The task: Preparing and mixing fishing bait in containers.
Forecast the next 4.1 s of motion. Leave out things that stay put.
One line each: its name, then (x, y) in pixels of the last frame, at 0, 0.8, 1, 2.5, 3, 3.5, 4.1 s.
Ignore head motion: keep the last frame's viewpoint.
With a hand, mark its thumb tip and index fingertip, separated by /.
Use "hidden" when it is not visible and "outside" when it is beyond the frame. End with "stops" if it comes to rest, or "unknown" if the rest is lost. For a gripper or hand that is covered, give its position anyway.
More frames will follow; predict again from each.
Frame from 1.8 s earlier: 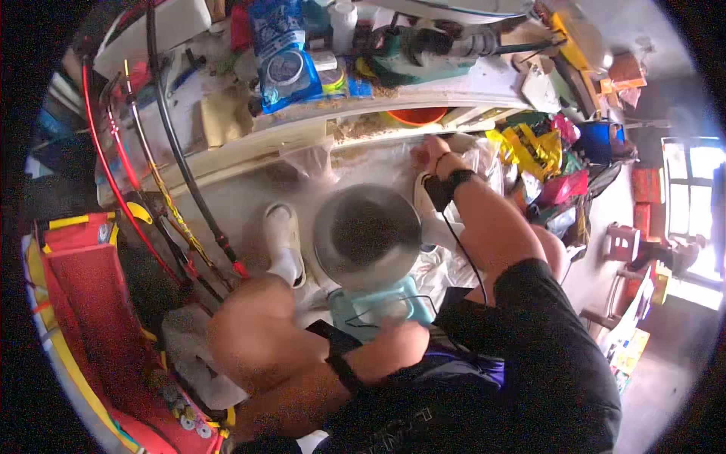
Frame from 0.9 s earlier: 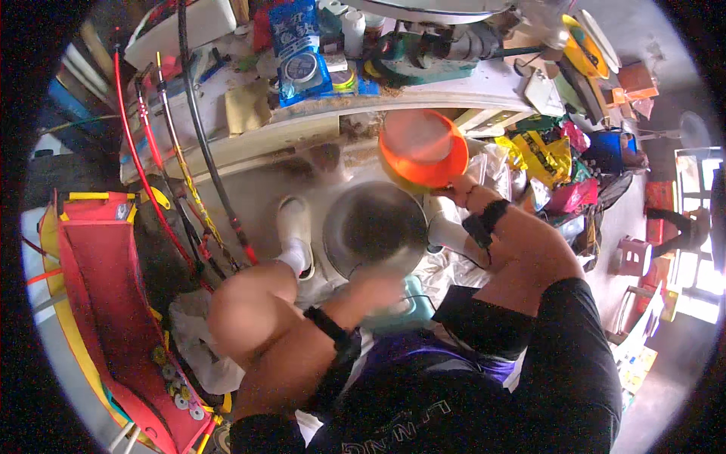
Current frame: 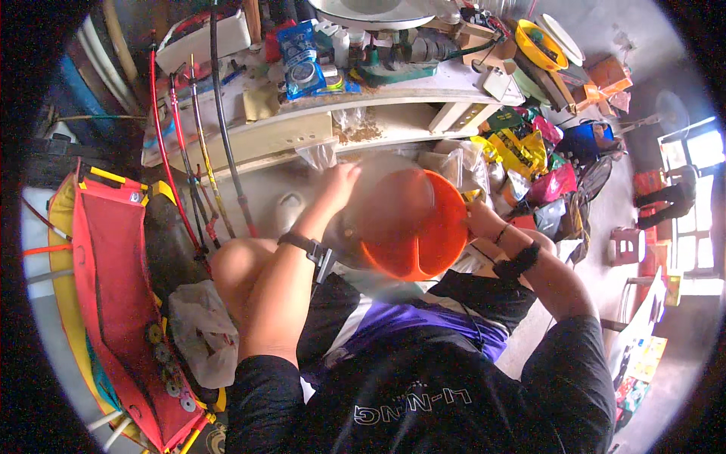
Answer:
orange divided plastic bowl: (413, 225) (410, 204) (412, 194) (371, 217) (364, 222) (366, 230) (369, 221)
round translucent lid: (388, 200) (299, 206) stops
left hand: (359, 170)/(351, 173) (377, 203)/(381, 207) (374, 206)/(377, 203) (359, 236)/(356, 233) (356, 257)/(353, 245) (348, 259)/(342, 247) (383, 171)/(352, 138)
right hand: (460, 223)/(454, 217) (442, 230)/(436, 230) (454, 222)/(448, 223) (464, 211)/(461, 211) (445, 212)/(440, 208) (417, 225)/(412, 223) (429, 202)/(427, 201)

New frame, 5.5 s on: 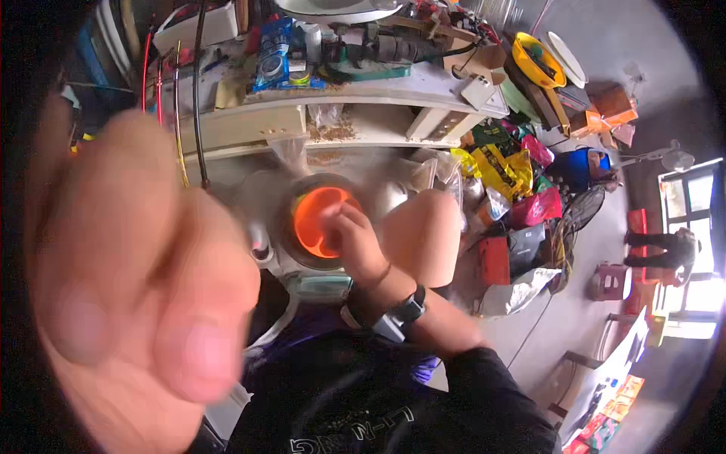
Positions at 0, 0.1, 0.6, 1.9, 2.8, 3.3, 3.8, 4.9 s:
clear plastic bag of bait pellets: (289, 155) (289, 155) (289, 155) (287, 154) (324, 200) (339, 181) (333, 181) (320, 158)
left hand: (171, 223)/(181, 192) (231, 290)/(176, 216) (389, 301)/(396, 287) (336, 242)/(346, 248) (327, 187)/(327, 205) (326, 181)/(331, 191) (335, 160)/(327, 184) (317, 155)/(323, 158)
right hand: (331, 214)/(326, 213) (331, 221)/(321, 220) (382, 162)/(371, 165) (293, 154)/(296, 156) (338, 220)/(340, 220) (340, 211)/(346, 212) (342, 201)/(345, 205) (313, 174)/(325, 172)

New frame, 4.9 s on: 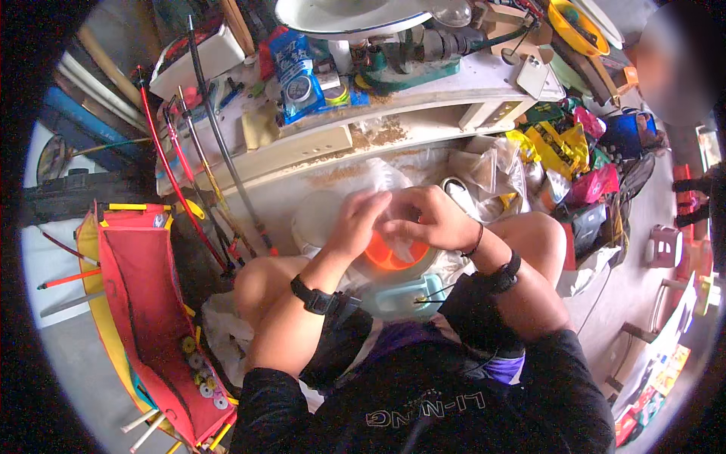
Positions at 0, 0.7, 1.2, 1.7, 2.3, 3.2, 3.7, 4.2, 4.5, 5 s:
clear plastic bag of bait pellets: (392, 204) (392, 197) (395, 214) (400, 215) (397, 211) (398, 195) (380, 209) (403, 220) (456, 222) (442, 207)
left hand: (387, 198)/(392, 197) (390, 191)/(390, 201) (391, 212)/(397, 220) (397, 214)/(389, 229) (393, 210)/(396, 224) (364, 196)/(361, 213) (344, 197)/(345, 207) (372, 211)/(362, 221) (371, 235)/(365, 240) (369, 270)/(366, 256)
right hand: (390, 228)/(400, 218) (393, 224)/(397, 221) (400, 223)/(397, 218) (403, 232)/(399, 232) (403, 223)/(398, 221) (436, 202)/(435, 197) (429, 219)/(414, 209) (440, 224)/(440, 224) (467, 244)/(475, 243) (466, 234)/(477, 232)

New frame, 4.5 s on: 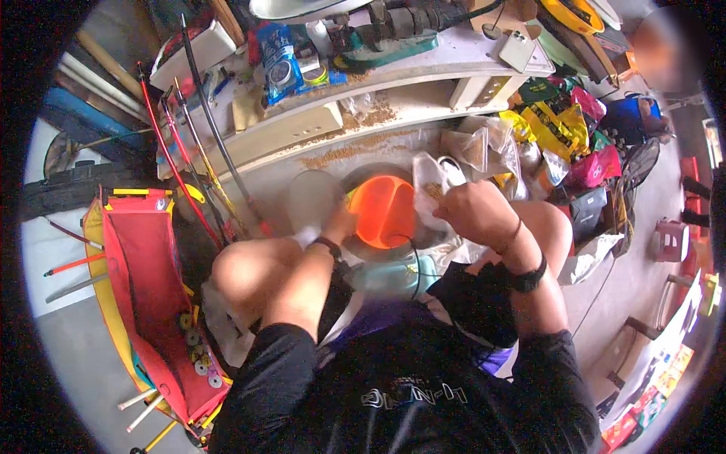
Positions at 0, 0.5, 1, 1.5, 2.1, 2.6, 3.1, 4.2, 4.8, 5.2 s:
orange divided plastic bowl: (383, 212) (384, 213) (382, 203) (377, 190) stops
clear plastic bag of bait pellets: (431, 193) (417, 178) (420, 167) (428, 166) (388, 177) (378, 196) (379, 197) (370, 213) (371, 208) (371, 206)
left hand: (360, 214)/(355, 219) (364, 251)/(361, 237) (374, 233)/(368, 233) (385, 260)/(376, 256) (375, 197)/(381, 198) (367, 199)/(385, 193) (363, 191)/(383, 181) (354, 212)/(372, 210) (355, 213)/(375, 210) (361, 215)/(375, 214)
right hand: (442, 215)/(452, 215) (440, 204)/(451, 202) (436, 195)/(445, 195) (440, 193)/(451, 195) (403, 199)/(412, 199) (381, 199)/(388, 198) (406, 164)/(404, 155) (386, 207)/(376, 212) stops

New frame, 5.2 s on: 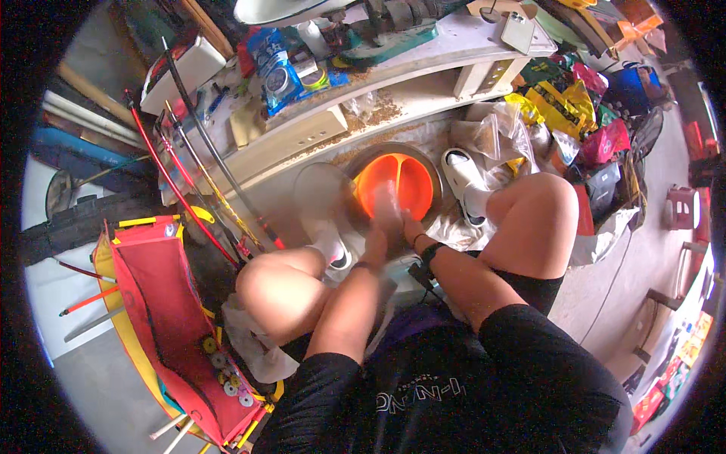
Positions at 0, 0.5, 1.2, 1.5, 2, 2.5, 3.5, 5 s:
clear plastic bag of bait pellets: (387, 207) (382, 206) (381, 207) (381, 208) (381, 207) (381, 205) (405, 197) (408, 187)
left hand: (378, 217)/(392, 215) (393, 220)/(390, 215) (389, 213)/(389, 210) (389, 216)/(386, 212) (387, 223)/(385, 215) (384, 211)/(387, 215) (410, 210)/(408, 208) (410, 192)/(407, 204)
right hand: (401, 208)/(397, 213) (393, 213)/(393, 220) (390, 226)/(398, 211) (390, 230)/(400, 214) (386, 231)/(391, 231) (387, 225)/(390, 225) (409, 212)/(411, 214) (404, 201)/(395, 208)

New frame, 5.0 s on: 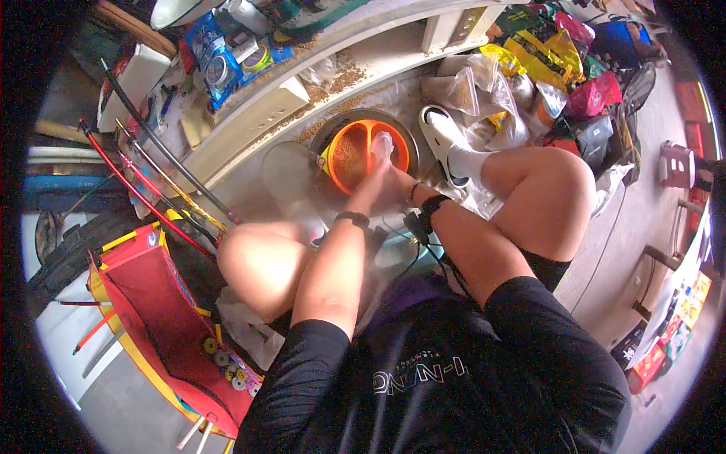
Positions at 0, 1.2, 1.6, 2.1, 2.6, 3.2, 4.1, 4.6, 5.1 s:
clear plastic bag of bait pellets: (382, 153) (382, 150) (381, 149) (380, 148) (379, 153) (382, 159) (388, 164) (378, 172) (380, 162)
left hand: (383, 159)/(383, 170) (384, 155)/(401, 177) (380, 156)/(396, 171) (378, 153)/(391, 172) (376, 157)/(382, 170) (379, 151)/(386, 167) (370, 167)/(377, 170) (376, 185)/(370, 190) (382, 188)/(379, 185)
right hand: (380, 169)/(371, 177) (383, 163)/(375, 190) (384, 158)/(374, 188) (384, 152)/(377, 185) (381, 157)/(384, 179) (384, 153)/(382, 177) (393, 152)/(388, 180) (387, 162)/(382, 192) (389, 171)/(395, 171)

